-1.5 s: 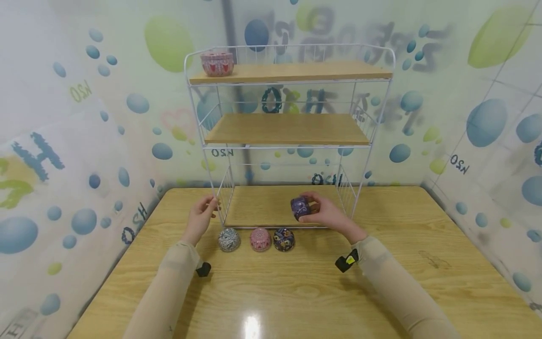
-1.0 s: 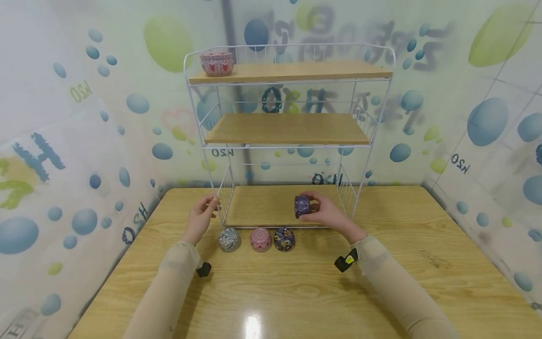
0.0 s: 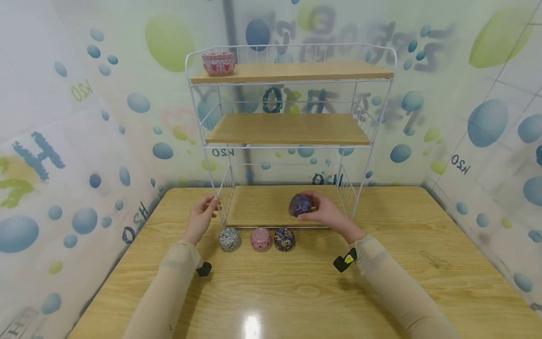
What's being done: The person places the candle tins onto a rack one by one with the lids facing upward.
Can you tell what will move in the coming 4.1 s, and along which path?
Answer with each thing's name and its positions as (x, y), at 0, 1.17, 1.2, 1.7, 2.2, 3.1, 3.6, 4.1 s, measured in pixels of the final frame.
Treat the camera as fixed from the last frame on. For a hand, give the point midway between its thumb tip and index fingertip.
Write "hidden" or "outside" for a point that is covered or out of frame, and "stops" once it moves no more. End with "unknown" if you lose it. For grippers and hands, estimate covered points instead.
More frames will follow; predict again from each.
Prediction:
purple candle tin: (301, 205) (298, 202) (298, 202) (298, 195) (296, 181) (296, 145) (287, 132) (273, 113)
right hand: (294, 206) (293, 203) (293, 203) (292, 196) (290, 182) (290, 147) (281, 132) (269, 114)

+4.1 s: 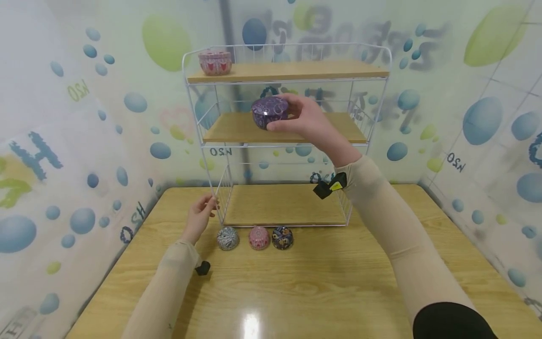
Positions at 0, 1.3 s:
purple candle tin: (270, 112) (252, 69)
right hand: (266, 113) (247, 72)

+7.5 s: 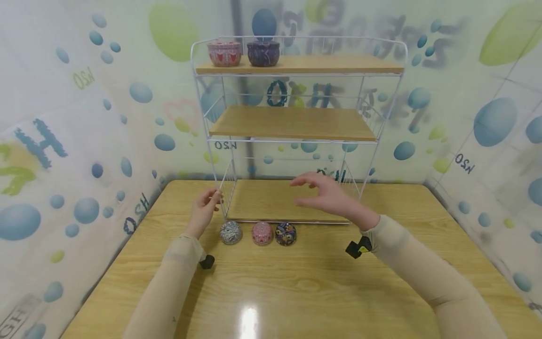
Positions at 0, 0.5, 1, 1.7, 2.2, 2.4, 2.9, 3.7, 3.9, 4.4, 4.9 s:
navy and yellow patterned candle tin: (285, 234) (285, 234) (285, 234) (287, 234) (286, 234) (286, 234) (287, 234) (292, 228) (292, 225) stops
right hand: (287, 194) (286, 223) (280, 229) (276, 234) (276, 235) (277, 235) (277, 236) (282, 230) (282, 227) (284, 222) (283, 221)

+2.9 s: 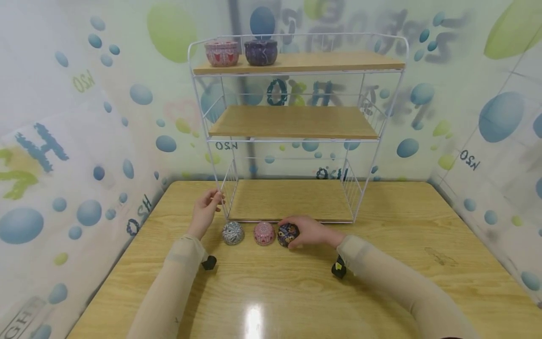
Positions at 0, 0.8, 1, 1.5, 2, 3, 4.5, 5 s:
navy and yellow patterned candle tin: (288, 234) (293, 228) (293, 225) (295, 222) stops
right hand: (278, 236) (283, 230) (284, 227) (285, 222) stops

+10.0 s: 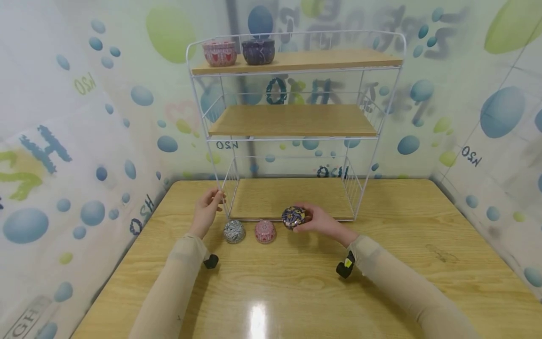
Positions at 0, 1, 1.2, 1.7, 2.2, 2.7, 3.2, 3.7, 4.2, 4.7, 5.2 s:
navy and yellow patterned candle tin: (294, 218) (296, 208) (296, 207) (296, 205) (297, 199) (299, 191) (301, 179) (302, 169) (304, 166) (306, 158) (307, 148)
right hand: (289, 218) (292, 207) (292, 206) (291, 206) (292, 200) (294, 191) (296, 179) (297, 169) (298, 164) (300, 156) (301, 145)

